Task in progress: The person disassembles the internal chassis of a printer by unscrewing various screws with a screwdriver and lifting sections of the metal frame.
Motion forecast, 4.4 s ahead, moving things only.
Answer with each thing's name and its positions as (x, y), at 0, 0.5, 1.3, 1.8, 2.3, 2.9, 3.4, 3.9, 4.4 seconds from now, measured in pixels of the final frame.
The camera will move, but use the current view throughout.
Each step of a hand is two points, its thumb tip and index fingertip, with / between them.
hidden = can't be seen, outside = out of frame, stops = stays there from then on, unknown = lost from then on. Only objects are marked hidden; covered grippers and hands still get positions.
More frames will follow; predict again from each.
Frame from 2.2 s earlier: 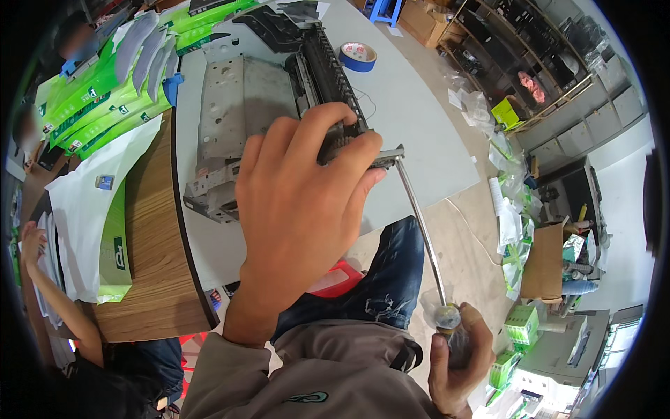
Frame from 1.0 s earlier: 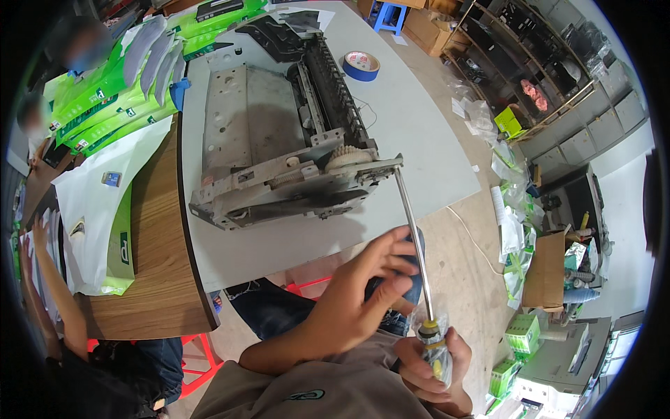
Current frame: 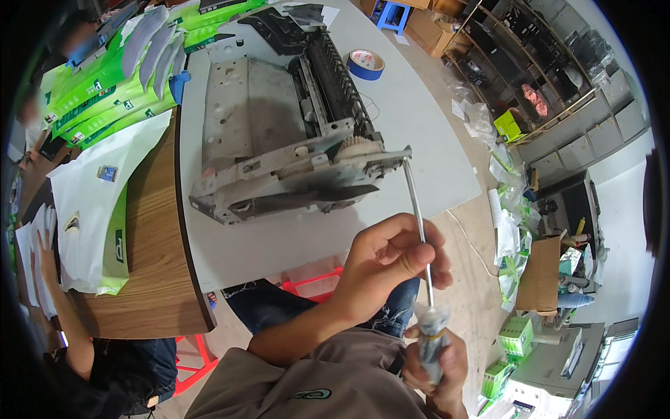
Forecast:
long screwdriver with plastic-wrapped handle: (428, 275) (433, 268) (449, 260) (464, 234) (470, 226) (463, 228) (457, 232) (462, 212) (475, 207)
metal printer chassis: (287, 126) (287, 126) (251, 118) (250, 124) (252, 124) (248, 120) (248, 121) (255, 122) (257, 123)
left hand: (429, 250)/(439, 241) (391, 226)/(398, 197) (390, 180)/(407, 146) (405, 170)/(406, 157) (408, 168)/(409, 162) (411, 167)/(406, 160) (404, 169)/(409, 155) (404, 170)/(407, 155) (411, 172)/(409, 152)
right hand: (441, 347)/(416, 317) (427, 342)/(466, 302) (433, 325)/(475, 286) (483, 300)/(460, 300) (483, 296)/(467, 270) (462, 303)/(472, 265) (462, 306)/(489, 253) (469, 306)/(479, 266) (506, 272)/(488, 255)

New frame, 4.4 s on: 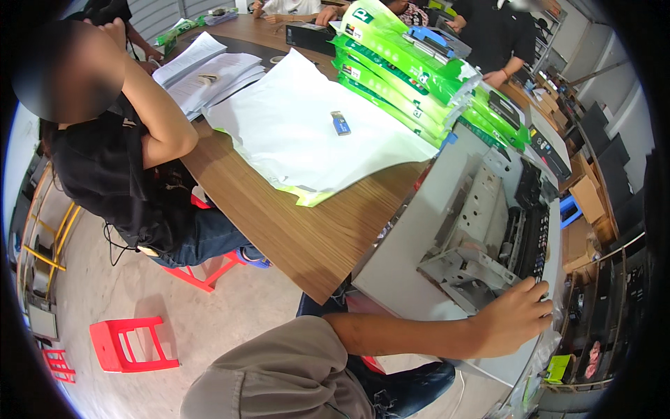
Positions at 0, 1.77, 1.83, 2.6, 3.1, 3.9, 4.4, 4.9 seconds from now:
long screwdriver with plastic-wrapped handle: (519, 381) (478, 370) (478, 370) (477, 372) (471, 365) (478, 367) (469, 369) (473, 371)
metal printer chassis: (492, 233) (505, 215) (504, 218) (504, 218) (505, 218) (494, 209) (508, 220) (506, 220)
left hand: (525, 331)/(533, 321) (519, 293)/(533, 285) (521, 291)/(534, 283) (519, 293)/(533, 285) (521, 294)/(534, 286) (524, 302)/(537, 291) (523, 297)/(534, 285) (521, 297)/(533, 286)
right hand: outside/(495, 417) outside/(463, 418) outside/(465, 418) outside/(463, 415) (445, 412)/(455, 403) (434, 397)/(458, 401) (423, 414)/(451, 411) (429, 414)/(453, 415)

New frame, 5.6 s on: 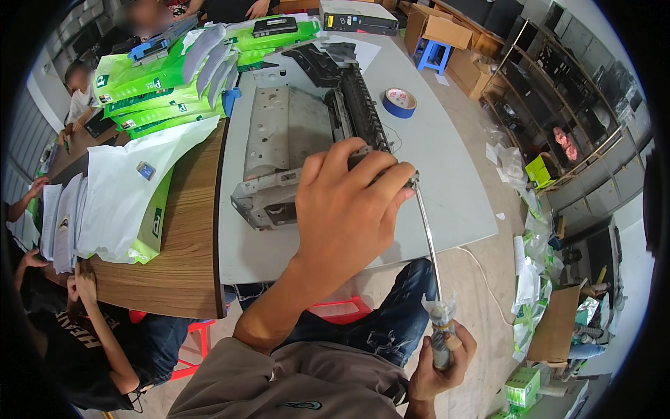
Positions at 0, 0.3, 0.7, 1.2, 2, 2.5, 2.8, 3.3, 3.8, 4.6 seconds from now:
long screwdriver with plastic-wrapped handle: (437, 281) (438, 279) (435, 281) (438, 280) (447, 290) (463, 297) (456, 289) (463, 292) (492, 126) hidden
metal printer chassis: (309, 136) (309, 136) (308, 136) (309, 136) (306, 137) (312, 144) (303, 139) (303, 138) (294, 141) (256, 173)
right hand: (428, 343)/(447, 334) (428, 340)/(446, 334) (427, 336)/(444, 331) (431, 343)/(450, 336) (441, 362)/(474, 329) (491, 340)/(478, 302) (453, 341)/(460, 291) (487, 333)/(473, 283) (511, 284)/(495, 268) (433, 162)/(436, 146)

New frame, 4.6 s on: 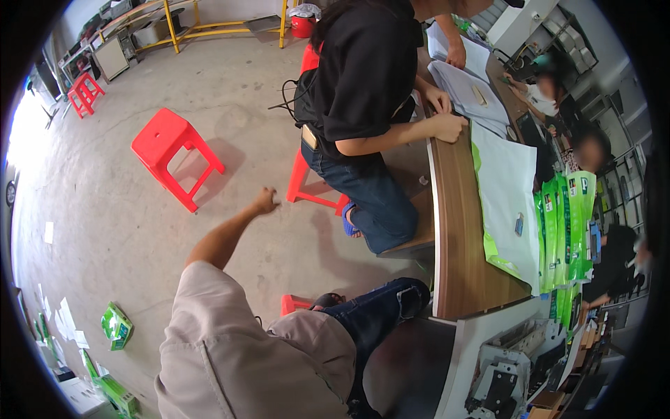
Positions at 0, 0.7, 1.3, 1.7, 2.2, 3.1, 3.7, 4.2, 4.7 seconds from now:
thin black cable: (287, 98) (284, 105) (282, 100) (288, 97) (294, 88) (290, 93) (284, 90) (274, 119) (196, 187)
left hand: (280, 207)/(275, 192) (296, 88)/(299, 85) (294, 89)/(303, 87) (305, 85)/(309, 83) (314, 78)/(313, 77) (313, 83)/(311, 83) (305, 74)/(305, 74) (225, 140)/(226, 141) (175, 234)/(172, 234)
right hand: outside outside (488, 413)/(490, 415) (486, 412)/(488, 414) (485, 412)/(487, 414) (475, 418)/outside outside stops

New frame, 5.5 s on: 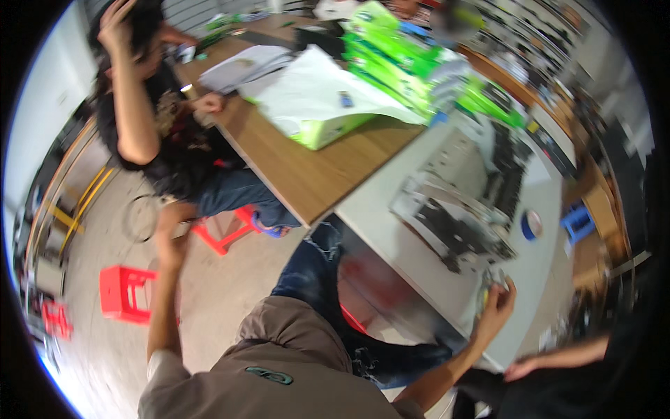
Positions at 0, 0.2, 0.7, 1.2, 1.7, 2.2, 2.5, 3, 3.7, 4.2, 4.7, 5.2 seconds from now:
thin black cable: (131, 215) (165, 235) (192, 228) (135, 203) stops
left hand: (189, 225)/(187, 214) (257, 236)/(260, 229) (247, 233)/(250, 231) (294, 229)/(293, 220) (280, 195)/(276, 190) (332, 158)/(324, 145) (338, 164)/(331, 153) stops

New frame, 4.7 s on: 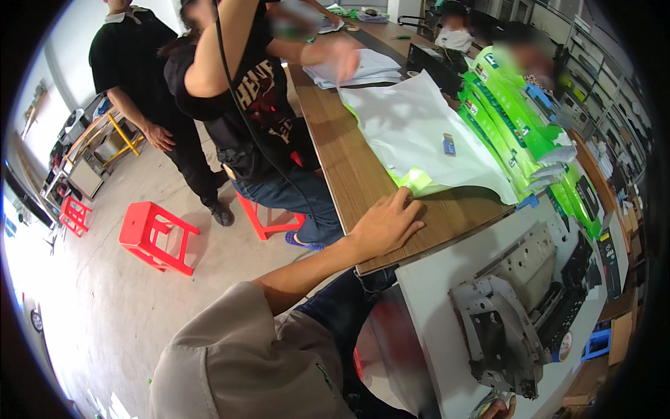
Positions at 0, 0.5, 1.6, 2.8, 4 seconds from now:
long screwdriver with plastic-wrapped handle: (490, 400) (487, 403) (491, 396) outside outside
metal printer chassis: (518, 302) (518, 302) (518, 302) (535, 299) (534, 299)
left hand: (421, 226)/(419, 207) (421, 225)/(419, 207) (511, 394)/(536, 381) (527, 380)/(542, 382) (526, 385)/(541, 385)
right hand: (501, 401)/(513, 397) (501, 400)/(513, 395) (486, 397)/(510, 392) outside outside

